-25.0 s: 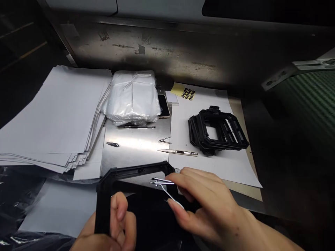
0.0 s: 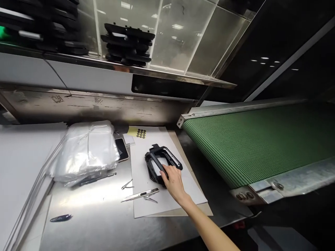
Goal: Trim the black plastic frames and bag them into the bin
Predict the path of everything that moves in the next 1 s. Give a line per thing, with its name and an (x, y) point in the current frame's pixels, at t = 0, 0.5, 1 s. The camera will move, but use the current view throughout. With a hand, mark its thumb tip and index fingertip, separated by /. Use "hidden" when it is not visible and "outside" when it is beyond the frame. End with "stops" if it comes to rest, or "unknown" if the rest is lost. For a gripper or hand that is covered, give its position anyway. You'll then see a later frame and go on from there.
black plastic frame: (164, 162) (176, 246) (98, 240)
right hand: (161, 170)/(161, 166) (161, 236)/(159, 237) (156, 204)/(155, 198)

